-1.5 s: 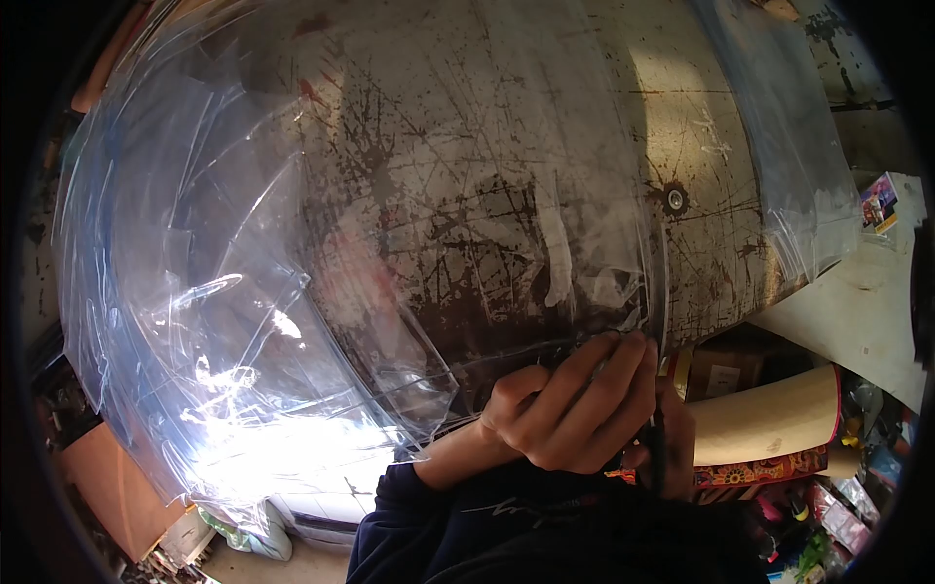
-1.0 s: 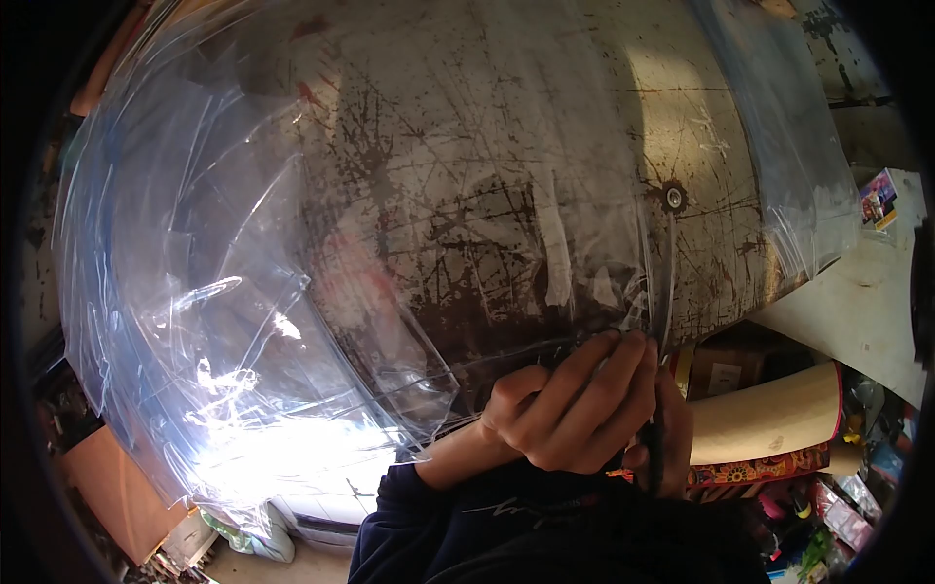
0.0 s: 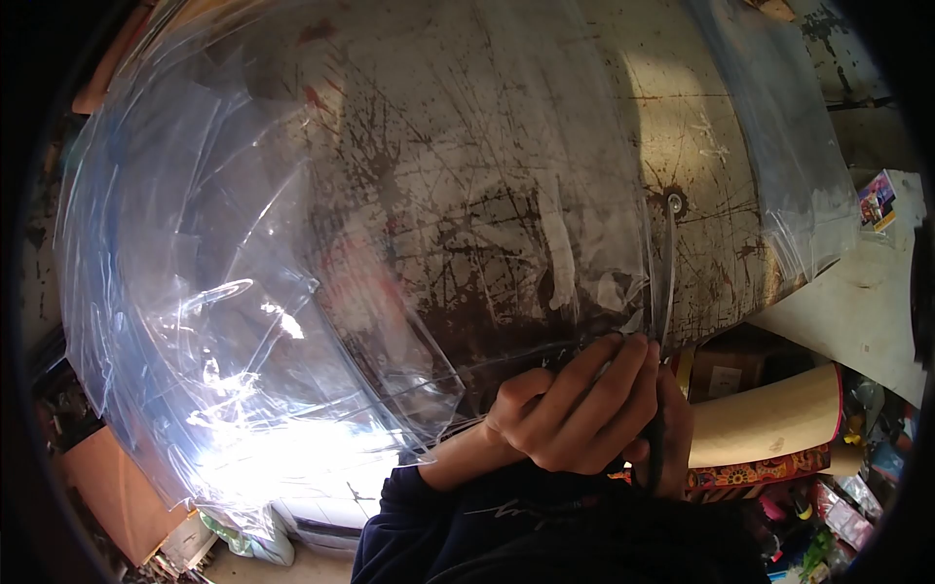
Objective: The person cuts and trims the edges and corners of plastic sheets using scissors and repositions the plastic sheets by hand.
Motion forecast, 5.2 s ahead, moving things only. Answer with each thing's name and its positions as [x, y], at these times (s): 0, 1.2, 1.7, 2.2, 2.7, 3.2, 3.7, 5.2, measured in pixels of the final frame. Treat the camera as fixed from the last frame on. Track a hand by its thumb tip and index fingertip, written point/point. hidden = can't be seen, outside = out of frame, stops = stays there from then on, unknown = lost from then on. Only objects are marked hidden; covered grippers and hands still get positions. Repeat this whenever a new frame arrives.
large black-handled scissors: [659, 372] [660, 371] [673, 372] [731, 234] [726, 229] [726, 229] [726, 229] [725, 252]
clear plastic sheet: [475, 187] [463, 175] [447, 167] [428, 145] [423, 144] [432, 133] [448, 132] [423, 144]
left hand: [653, 394]/[642, 356] [644, 379]/[646, 358] [639, 382]/[642, 358] [600, 376]/[620, 350] [611, 381]/[624, 341] [610, 360]/[622, 300] [613, 366]/[603, 293] [639, 387]/[631, 332]
right hand: [639, 456]/[627, 374] [629, 450]/[633, 373] [648, 438]/[654, 378] [725, 304]/[762, 262] [668, 376]/[661, 360] [759, 94]/[767, 79] [773, 117]/[774, 91] [726, 341]/[765, 266]

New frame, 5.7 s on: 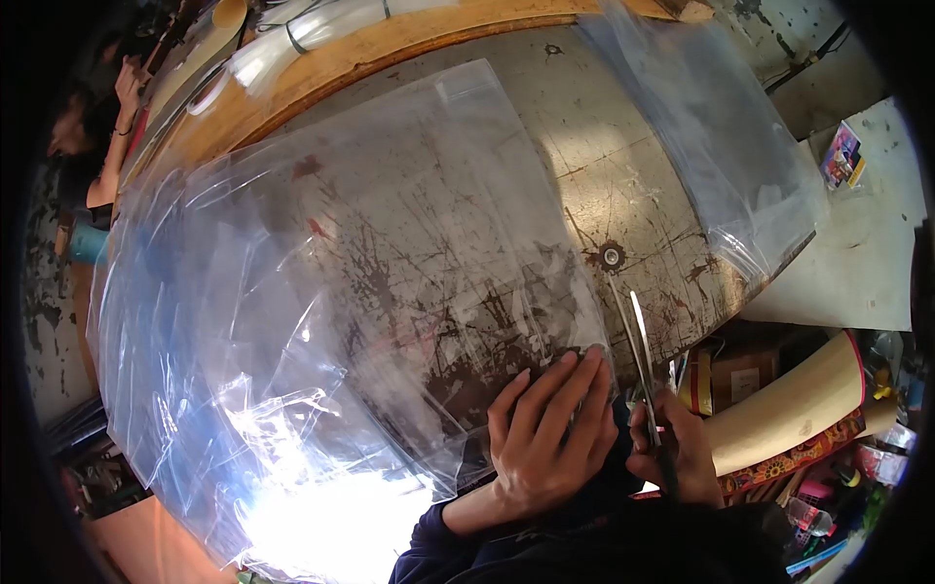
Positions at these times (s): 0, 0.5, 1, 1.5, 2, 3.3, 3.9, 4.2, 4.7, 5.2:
large black-handled scissors: [647, 394] [631, 411] [629, 394] [630, 392] [625, 393] [627, 390] [630, 386] stops
left hand: [593, 409]/[599, 374] [594, 404]/[597, 377] [590, 406]/[598, 381] [587, 405]/[599, 378] [588, 405]/[597, 379] [593, 391]/[595, 341] [591, 400]/[604, 357] stops
right hand: [619, 466]/[640, 420] [596, 464]/[624, 419] [602, 463]/[624, 413] [595, 463]/[625, 408] [592, 455]/[633, 397] [598, 458]/[616, 407] [610, 452]/[627, 404] [605, 457]/[626, 405] [614, 454]/[627, 402] [605, 452]/[632, 403]

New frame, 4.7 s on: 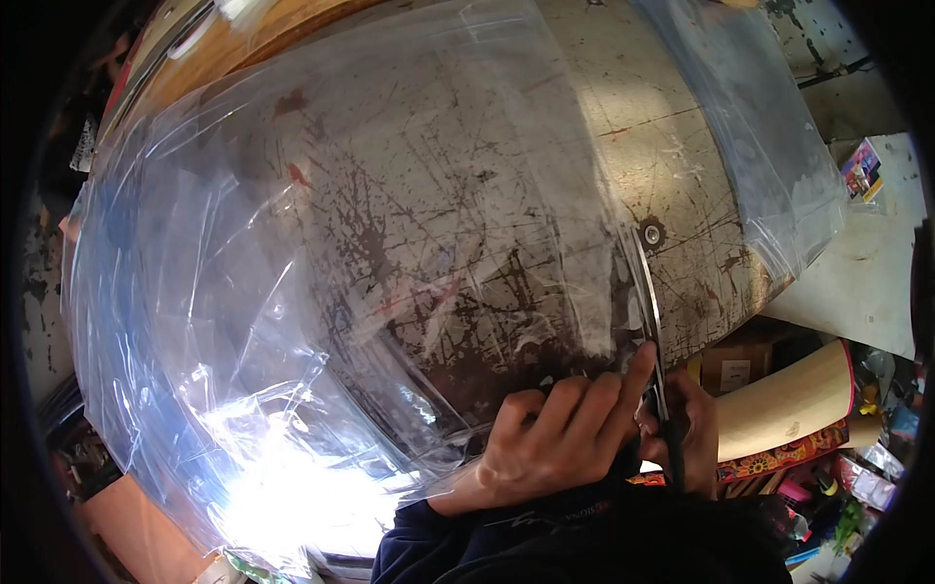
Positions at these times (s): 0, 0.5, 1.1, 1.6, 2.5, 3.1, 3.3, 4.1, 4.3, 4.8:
large black-handled scissors: [659, 380] [659, 380] [663, 383] [664, 383] [700, 241] stops
left hand: [610, 403]/[636, 354] [618, 401]/[640, 354] [618, 407]/[641, 363] [631, 407]/[640, 363] [618, 422]/[636, 375] [639, 423]/[633, 377] [639, 423]/[634, 378] [634, 417]/[639, 372] [624, 406]/[648, 358] [600, 429]/[600, 403]
right hand: [638, 459]/[644, 395] [626, 454]/[647, 396] [633, 459]/[649, 390] [625, 460]/[649, 398] [707, 319]/[732, 266] [684, 365]/[671, 320] [682, 363]/[670, 314] [690, 175]/[704, 170] [695, 208]/[713, 200] [655, 346]/[662, 266]

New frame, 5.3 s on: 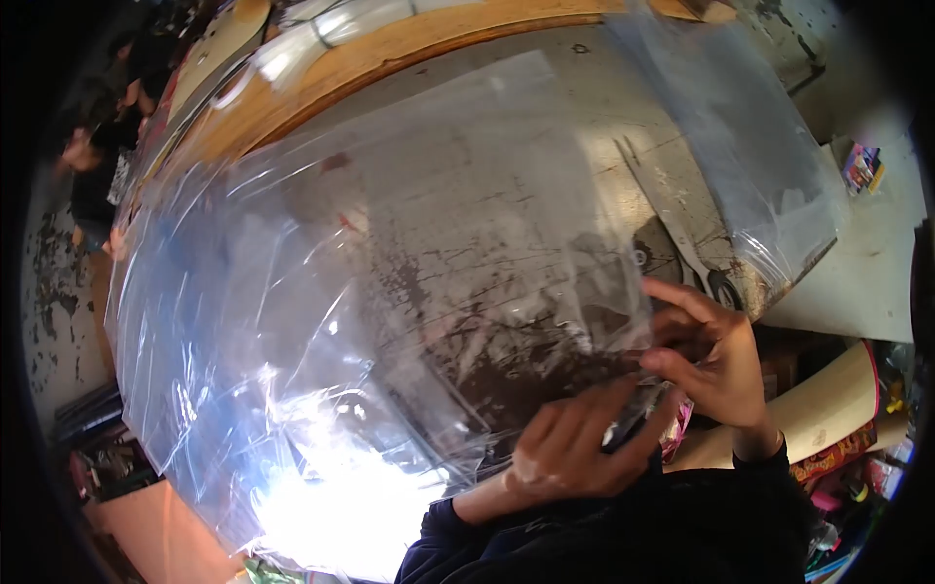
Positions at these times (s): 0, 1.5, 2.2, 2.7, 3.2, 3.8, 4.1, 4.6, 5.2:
clear plastic sheet: [460, 241] [555, 233] [562, 224] [582, 239] [581, 239] [585, 235] [569, 243] [741, 195] [748, 139]
left hand: [638, 439]/[653, 388] [441, 452]/[462, 399] [461, 446]/[475, 403] [491, 446]/[509, 416] [517, 445]/[533, 428] [514, 447]/[536, 429] [492, 462]/[475, 433] [644, 448]/[661, 444] [589, 485]/[622, 460]
right hand: [645, 352]/[641, 293] [721, 286]/[725, 246] [717, 288]/[728, 246] [724, 287]/[730, 237] [544, 313]/[563, 267] [582, 292]/[574, 282] [733, 287]/[757, 257] [879, 249]/[878, 219] [849, 155]/[856, 136]

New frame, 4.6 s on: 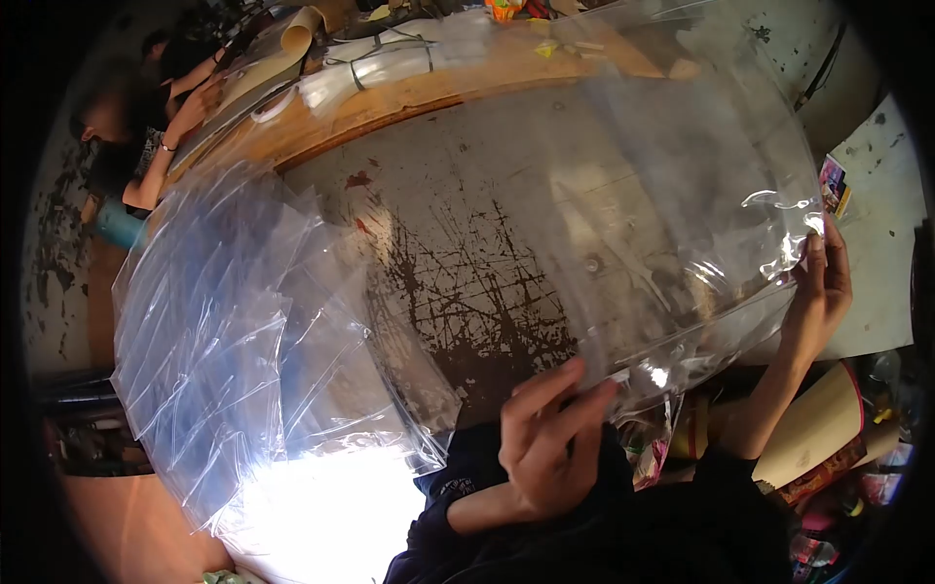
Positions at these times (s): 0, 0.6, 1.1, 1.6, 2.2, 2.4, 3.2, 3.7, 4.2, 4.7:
clear plastic sheet: [679, 212] [709, 180] [696, 180] stops
clear plastic sheet: hidden hidden hidden [196, 287] [186, 321] [199, 334] [491, 270] [516, 305] [539, 291] [538, 283]
left hand: [594, 401]/[602, 378] [551, 451]/[577, 416] [413, 438]/[415, 413] [262, 396]/[220, 359] [232, 429]/[218, 404] [294, 443]/[285, 416] [524, 468]/[550, 447] [489, 472]/[424, 403] [559, 459]/[571, 431] [547, 452]/[562, 425]
right hand: [814, 235]/[814, 213] [800, 176]/[805, 157] [640, 122]/[636, 89] unknown

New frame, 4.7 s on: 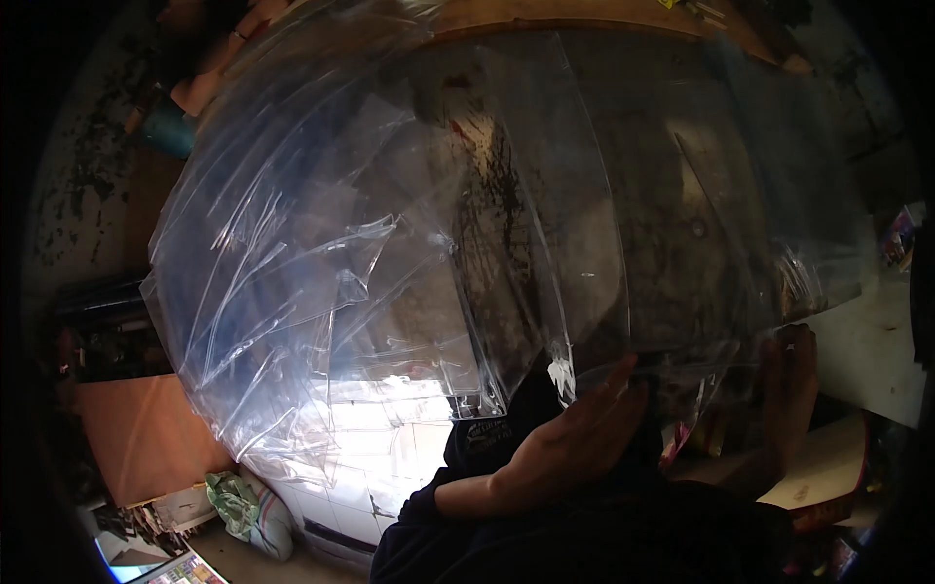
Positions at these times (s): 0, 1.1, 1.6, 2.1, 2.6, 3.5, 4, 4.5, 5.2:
large black-handled scissors: [728, 238] [728, 238] [728, 238] [728, 238] [728, 238] [723, 317] [671, 409] [663, 400] [663, 390]
clear plastic sheet: [650, 234] [648, 210] [661, 198] [524, 261] [494, 210] [528, 198] [523, 190] [540, 186] [541, 186]
left hand: [610, 416]/[632, 390] [633, 431]/[649, 401] [616, 405]/[620, 363] [232, 442]/[171, 482] [552, 419]/[623, 404] [631, 381]/[617, 353] [631, 369]/[641, 348] [632, 373]/[650, 345] [630, 371]/[649, 348]
right hand: [775, 339]/[783, 335] [594, 322]/[599, 301] [591, 310]/[587, 287] [597, 469]/[531, 477] [725, 256]/[732, 197] [730, 383]/[757, 317] [661, 471]/[655, 421] [643, 475]/[648, 421] [664, 464]/[647, 411]

